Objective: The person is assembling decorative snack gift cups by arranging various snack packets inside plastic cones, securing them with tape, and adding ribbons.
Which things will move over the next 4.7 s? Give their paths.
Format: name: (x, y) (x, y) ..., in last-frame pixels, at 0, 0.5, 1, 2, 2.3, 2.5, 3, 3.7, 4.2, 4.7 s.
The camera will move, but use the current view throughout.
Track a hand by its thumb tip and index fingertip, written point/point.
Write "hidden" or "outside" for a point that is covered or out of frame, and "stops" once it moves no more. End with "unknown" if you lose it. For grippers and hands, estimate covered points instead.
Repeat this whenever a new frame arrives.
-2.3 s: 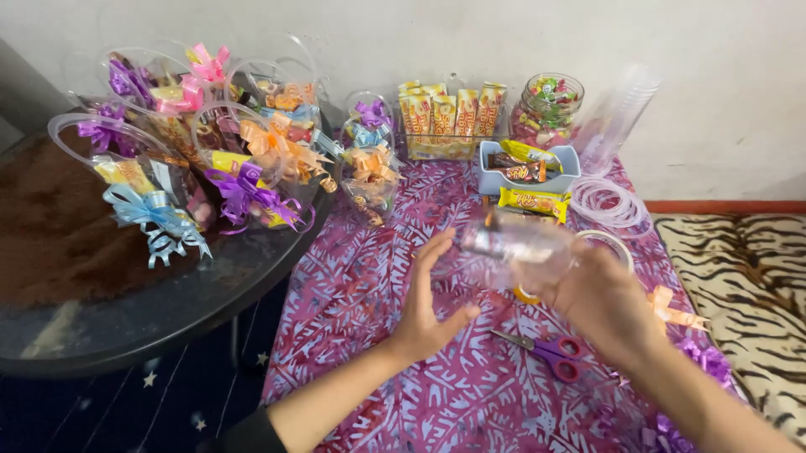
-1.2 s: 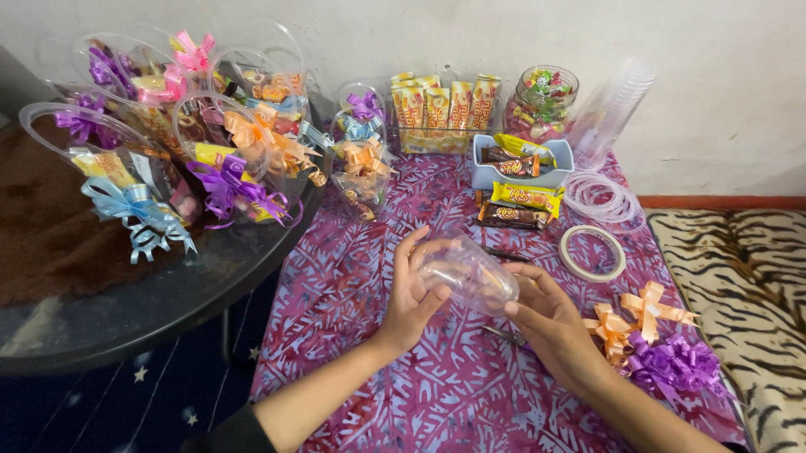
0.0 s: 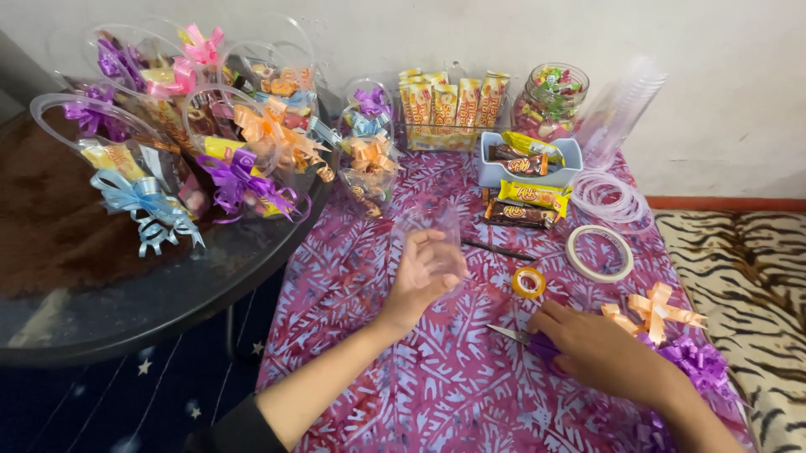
clear plastic cup: (432, 249) (452, 257) (443, 260) (457, 267) (458, 268) (458, 267) (459, 268) (454, 267) (458, 271) (462, 278)
purple-handled scissors: (536, 344) (514, 361) (535, 344) (520, 302) (519, 300) (519, 300) (519, 298) (520, 296) (524, 297) (527, 299)
left hand: (458, 278)/(444, 238) (455, 284)/(453, 239) (440, 290)/(443, 235) (467, 300)/(443, 237) (471, 302)/(445, 242) (471, 301)/(444, 241) (471, 301)/(445, 241) (463, 294)/(444, 240) (465, 301)/(450, 245) (467, 309)/(457, 251)
right hand: (565, 360)/(541, 337) (540, 366)/(514, 355) (555, 356)/(533, 335) (529, 329)/(509, 289) (526, 327)/(510, 286) (528, 328)/(510, 287) (529, 327)/(515, 286) (531, 323)/(514, 286) (535, 323)/(518, 287) (538, 327)/(519, 286)

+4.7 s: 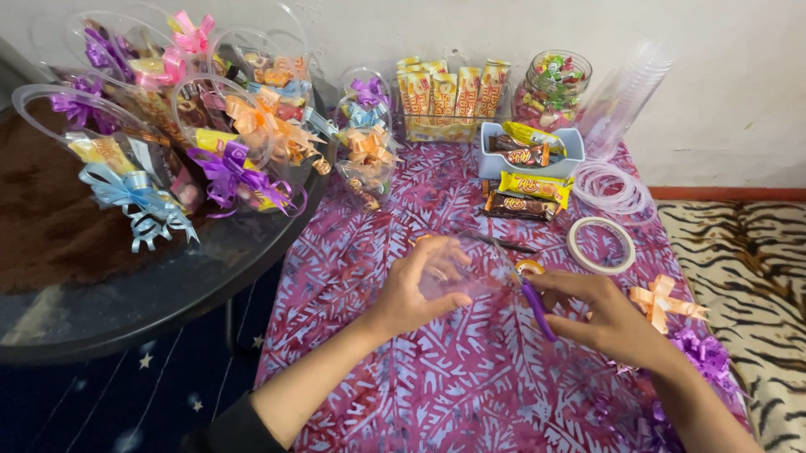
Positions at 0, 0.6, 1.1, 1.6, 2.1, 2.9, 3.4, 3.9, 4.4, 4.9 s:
clear plastic cup: (462, 271) (462, 274) (464, 278) (465, 287) (467, 292) (468, 296) (459, 292) (475, 282) (461, 261) (459, 261)
purple-handled scissors: (529, 293) (530, 293) (530, 295) (529, 299) (528, 301) (527, 300) (527, 320) (515, 306) (541, 276) (531, 284)
left hand: (467, 303)/(457, 243) (468, 306)/(461, 252) (468, 310)/(467, 262) (469, 315)/(475, 269) (468, 321)/(477, 276) (466, 324)/(483, 283) (460, 285)/(468, 274) (494, 328)/(476, 244) (466, 294)/(459, 226) (467, 294)/(458, 226)
right hand: (540, 319)/(521, 278) (540, 318)/(522, 279) (540, 319)/(521, 279) (541, 324)/(521, 284) (541, 327)/(521, 287) (539, 324)/(519, 289) (534, 341)/(504, 307) (521, 331)/(505, 296) (539, 306)/(526, 264) (531, 320)/(513, 276)

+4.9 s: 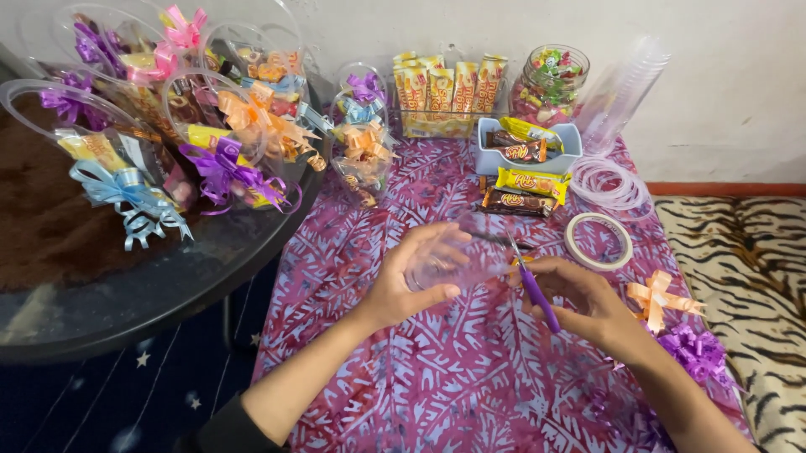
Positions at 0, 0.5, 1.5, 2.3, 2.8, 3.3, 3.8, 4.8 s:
clear plastic cup: (456, 258) (458, 259) (455, 269) (457, 272) (460, 277) (461, 282) (462, 288) (461, 269)
left hand: (464, 291)/(455, 223) (466, 293)/(457, 226) (458, 297)/(460, 236) (456, 310)/(463, 243) (453, 311)/(472, 251) (454, 315)/(479, 259) (455, 320)/(486, 267) (456, 301)/(472, 234)
right hand: (528, 317)/(511, 273) (524, 315)/(509, 276) (533, 323)/(519, 283) (546, 316)/(531, 283) (543, 318)/(527, 280) (540, 319)/(523, 283) (538, 319)/(522, 281) (527, 309)/(513, 265)

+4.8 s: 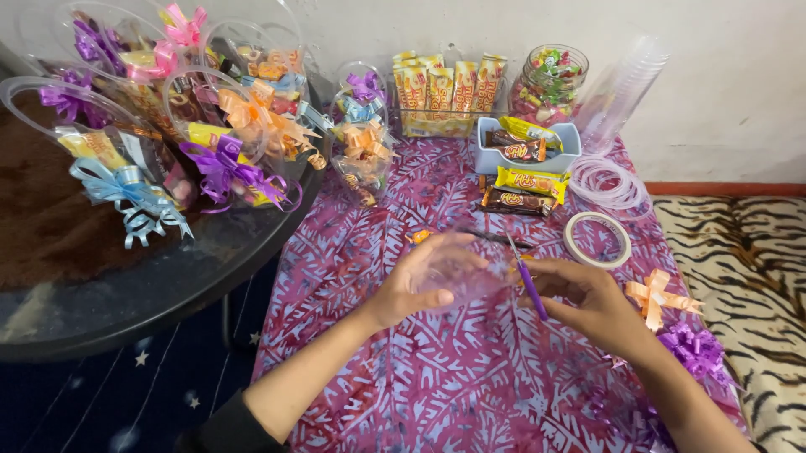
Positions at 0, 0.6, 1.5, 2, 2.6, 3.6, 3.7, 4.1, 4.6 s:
clear plastic cup: (461, 268) (446, 250) (460, 260) (459, 265) (450, 260) stops
purple-handled scissors: (525, 277) (493, 340) (479, 343) stops
yellow snack bar: (530, 182) (530, 182) (530, 182) (525, 177) (473, 236) (470, 274) (465, 278) (458, 280) (450, 274)
left hand: (456, 300)/(472, 233) (459, 265)/(449, 224) (464, 277)/(455, 234) (470, 293)/(455, 225) (464, 284)/(451, 223) (461, 288)/(462, 258) (462, 295)/(464, 263) (461, 293)/(464, 262) (455, 287)/(453, 256)
right hand: (527, 308)/(513, 263) (505, 356)/(481, 328) (536, 281)/(523, 279) (542, 189)/(543, 182) (508, 244)/(495, 224) (489, 269)/(480, 265) (492, 271)/(478, 259) (485, 266)/(500, 245) (453, 288)/(456, 256)

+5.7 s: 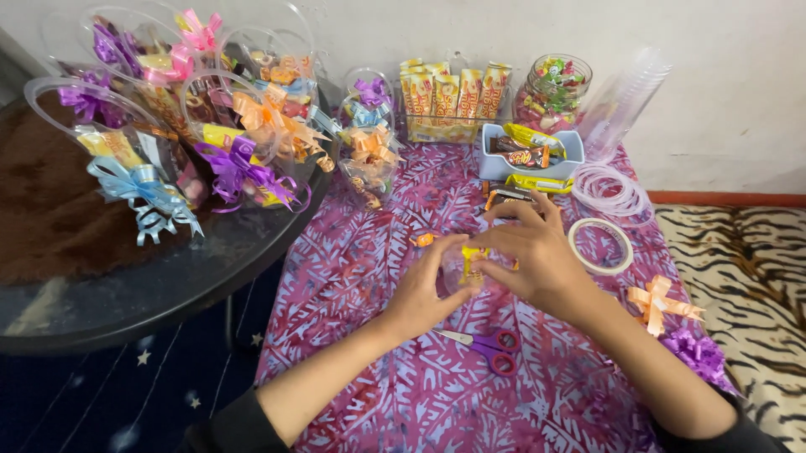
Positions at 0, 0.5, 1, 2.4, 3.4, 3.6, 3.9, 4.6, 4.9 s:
yellow snack bar: (479, 259) (470, 262) (459, 275) (472, 299) (463, 271) stops
cream and orange snack packet: (470, 97) (470, 97) (470, 97) (470, 97) (470, 97) (470, 97) (467, 86) (482, 125) (489, 175)
left hand: (481, 292)/(466, 233) (481, 291)/(467, 240) (481, 293)/(465, 241) (485, 292)/(460, 264) (483, 295)/(465, 269) stops
right hand: (472, 261)/(476, 245) (472, 270)/(473, 254) (462, 272)/(455, 274) (452, 273)/(462, 268) (468, 169)/(471, 165) (466, 140)/(471, 118) (451, 134)/(456, 121) (516, 106)/(498, 93) (510, 181)/(513, 149)

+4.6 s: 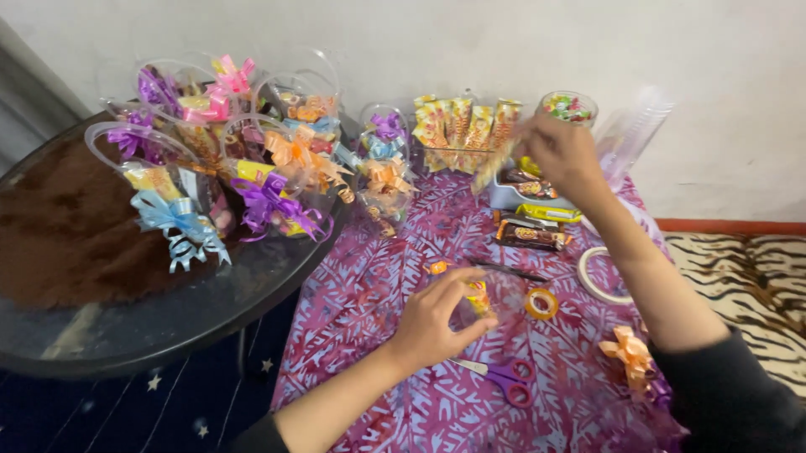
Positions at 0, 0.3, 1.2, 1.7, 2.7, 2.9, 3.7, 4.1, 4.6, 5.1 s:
yellow snack bar: (477, 297) (478, 298) (485, 312) (485, 311) (479, 300) (479, 299) (482, 306) (480, 305) (482, 305) (482, 296)
cream and orange snack packet: (496, 164) (506, 212) (493, 266) (496, 276) (502, 298) (498, 298) (501, 307) (501, 307) (509, 304) (512, 289)
left hand: (499, 321)/(480, 296) (499, 323)/(481, 297) (496, 318)/(477, 299) (495, 315)/(479, 298) (496, 317)/(481, 296) (498, 317)/(480, 297) (502, 321)/(500, 295) (498, 325)/(497, 304) (498, 327)/(496, 308) (498, 322)/(500, 300)
right hand: (526, 143)/(509, 131) (523, 214)/(525, 184) (490, 273)/(485, 238) (488, 275)/(484, 254) (511, 290)/(511, 283) (511, 296)/(513, 290) (500, 294)/(506, 294) (499, 292)/(504, 293) (531, 247)/(522, 242) (557, 109)/(559, 90)

